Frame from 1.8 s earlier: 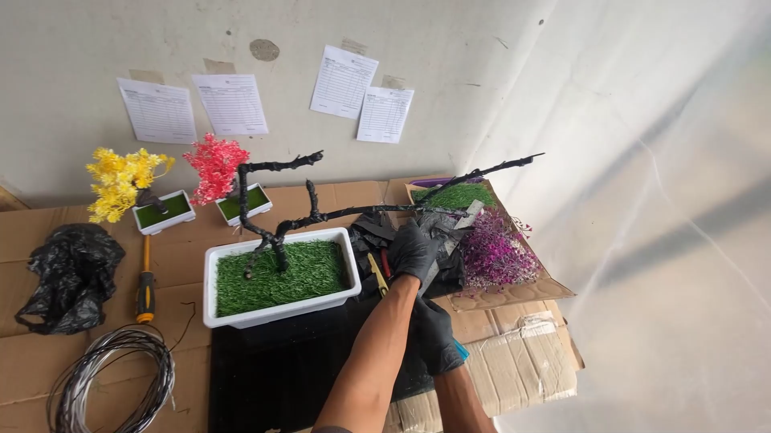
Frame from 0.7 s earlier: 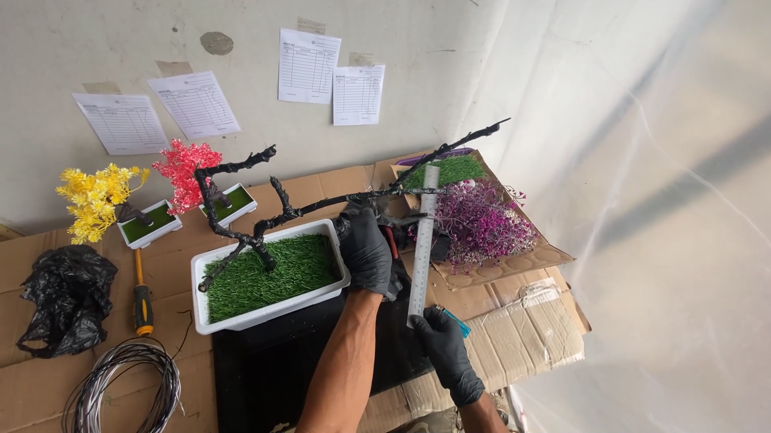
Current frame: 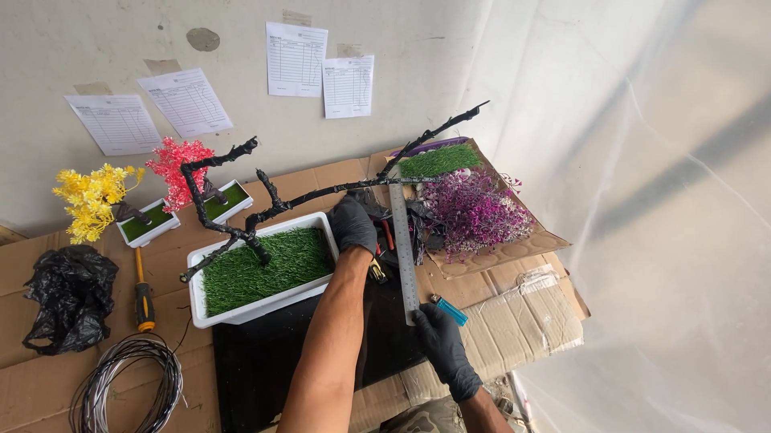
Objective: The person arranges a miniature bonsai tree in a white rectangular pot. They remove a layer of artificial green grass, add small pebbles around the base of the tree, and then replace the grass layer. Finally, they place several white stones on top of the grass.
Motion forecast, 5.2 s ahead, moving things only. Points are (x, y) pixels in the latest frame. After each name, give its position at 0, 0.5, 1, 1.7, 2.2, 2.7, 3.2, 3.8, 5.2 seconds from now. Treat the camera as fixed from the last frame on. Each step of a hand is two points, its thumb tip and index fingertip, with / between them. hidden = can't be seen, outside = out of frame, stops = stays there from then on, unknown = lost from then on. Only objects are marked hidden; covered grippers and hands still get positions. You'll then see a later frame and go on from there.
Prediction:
steel ruler: (404, 253) (393, 247) (381, 254) stops
black plastic strips: (364, 223) (368, 230) (377, 243) (373, 232) (380, 223) (381, 227) (374, 242) (371, 237) (368, 238)
left hand: (345, 206)/(351, 208) (372, 190)/(371, 193) (374, 183)/(344, 180) (403, 249)/(407, 235) (406, 203)/(408, 201) (381, 198)/(384, 213) (346, 212)/(354, 218) (402, 255)/(402, 230) unknown
right hand: (414, 312)/(413, 324) (406, 301)/(400, 304) (401, 311)/(394, 314) (434, 313)/(430, 305) (451, 363)/(448, 354) (449, 351)/(442, 347) (433, 348)/(429, 343) (438, 353)/(434, 347) (447, 243)/(462, 192)

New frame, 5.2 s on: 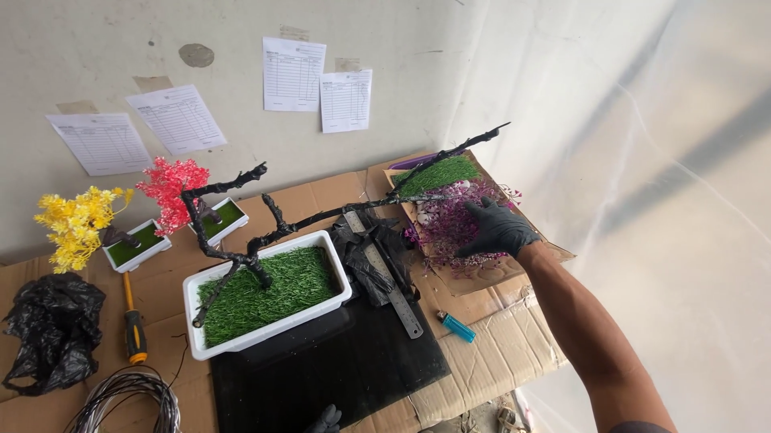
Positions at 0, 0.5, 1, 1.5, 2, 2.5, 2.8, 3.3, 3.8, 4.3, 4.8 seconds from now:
white rectangular pot with black bonsai tree: (266, 293) (266, 293) (266, 293) (266, 293) (266, 293) (266, 293) (266, 293) (267, 291) (261, 281) (257, 283) (253, 282)
artificial grass mat: (266, 292) (266, 292) (266, 292) (266, 292) (266, 292) (266, 292) (266, 292) (265, 289) (259, 279) stops
right hand: (451, 257)/(463, 204) (458, 249)/(465, 205) (460, 254)/(466, 196) (469, 233)/(460, 206) (457, 236)/(462, 205) (399, 308)/(406, 286) (381, 331)/(393, 304) (343, 287)/(341, 277) (336, 276)/(334, 268) (335, 280)/(338, 262) (449, 254)/(457, 189)

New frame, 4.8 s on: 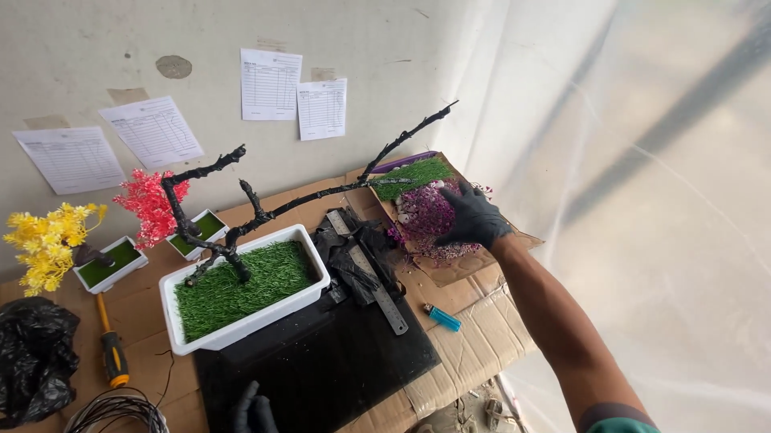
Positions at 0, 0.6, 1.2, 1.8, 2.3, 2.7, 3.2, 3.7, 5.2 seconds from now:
bunch of purple flower sprigs: (443, 219) (446, 208) (412, 217) (353, 245) (352, 258) (359, 267) stops
bunch of purple flower sprigs: (426, 213) (426, 213) (426, 213) (426, 213) (426, 213) (428, 213) (431, 218) (439, 216) (400, 241)
left hand: (258, 393)/(251, 379) (273, 397)/(266, 383) stops
right hand: (433, 246)/(435, 185) (455, 191)/(453, 185) (402, 193)/(392, 184) (337, 254)/(338, 236) (358, 275)/(353, 246) (409, 236)/(415, 177) (419, 207)/(410, 191) (443, 183)/(434, 175) (398, 258)/(399, 254)

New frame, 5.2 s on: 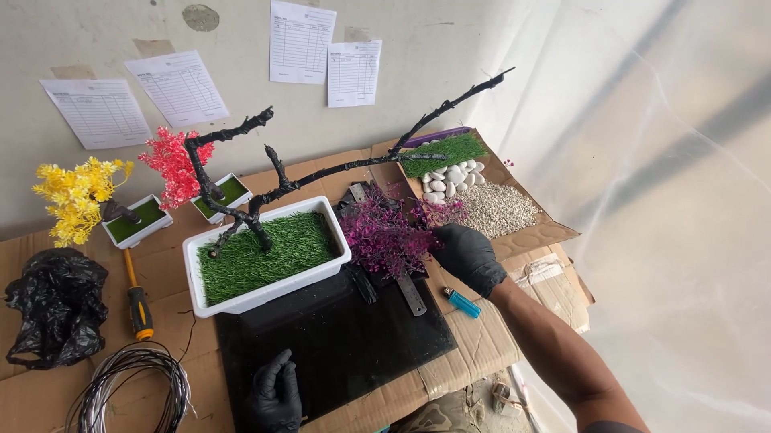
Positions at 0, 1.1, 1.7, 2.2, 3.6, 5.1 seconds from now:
bunch of purple flower sprigs: (431, 223) (373, 214) (366, 212) (379, 214) stops
left hand: (291, 366)/(287, 355) (289, 367)/(287, 356) (290, 370)/(287, 356) (222, 345)/(211, 333) (206, 307)/(203, 304) (255, 401)/(238, 390)
right hand: (426, 240)/(427, 236) (410, 220)/(392, 218) (349, 207)/(358, 215) (353, 234)/(348, 225) (333, 249)/(336, 243) (361, 351)/(361, 319)

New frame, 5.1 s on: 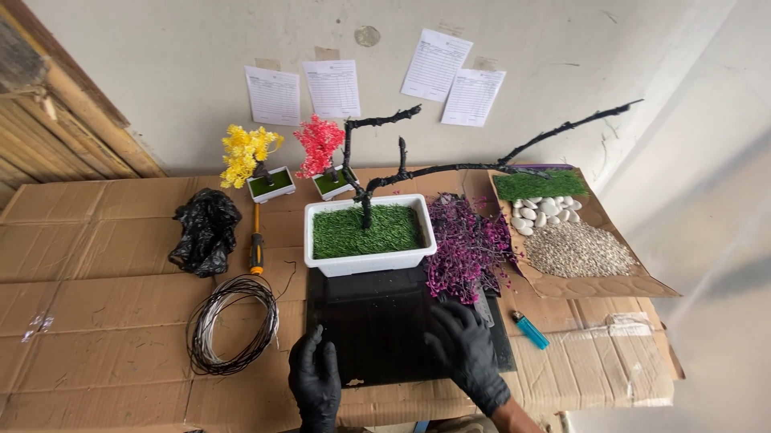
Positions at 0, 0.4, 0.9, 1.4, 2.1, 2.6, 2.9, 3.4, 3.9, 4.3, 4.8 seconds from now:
left hand: (329, 346)/(318, 332) (342, 360)/(323, 339) (342, 357)/(324, 338) stops
right hand: (427, 334)/(433, 306) (446, 355)/(455, 334) (449, 353)/(451, 342) (448, 353)/(447, 345) (448, 353)/(446, 340) (450, 351)/(450, 337) (450, 350)/(449, 337) (453, 350)/(475, 320) (457, 348)/(504, 322) (463, 347)/(515, 327) (461, 348)/(513, 324)

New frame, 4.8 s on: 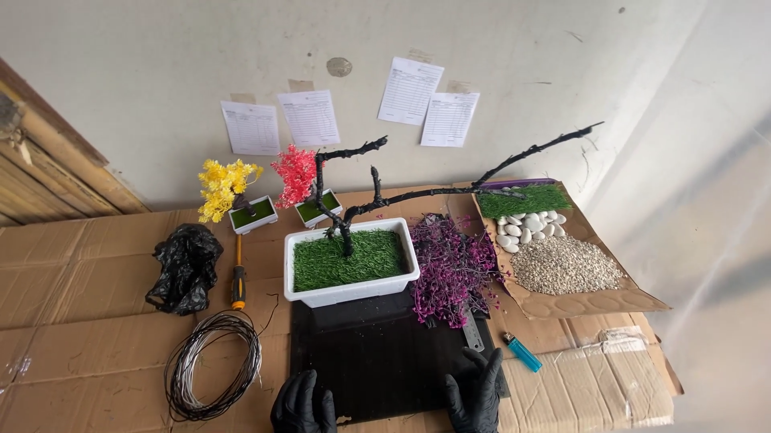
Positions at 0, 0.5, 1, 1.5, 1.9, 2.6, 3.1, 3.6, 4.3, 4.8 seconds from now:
left hand: (328, 391)/(311, 371) (323, 391)/(305, 371) (298, 327)/(286, 309) (331, 271)/(312, 263) (340, 280)/(324, 269) (334, 268)/(327, 257) (334, 272)/(328, 257) (351, 282)/(338, 255) (341, 272)/(333, 264) (326, 272)/(316, 256)
right hand: (450, 378)/(501, 352) (438, 385)/(452, 355) (384, 249)/(383, 257) (358, 243)/(383, 241) (361, 239)/(381, 238) (388, 240)/(393, 238) (376, 240)/(397, 229) (387, 264)/(389, 243) (393, 242)/(394, 241) (396, 246)/(396, 244)

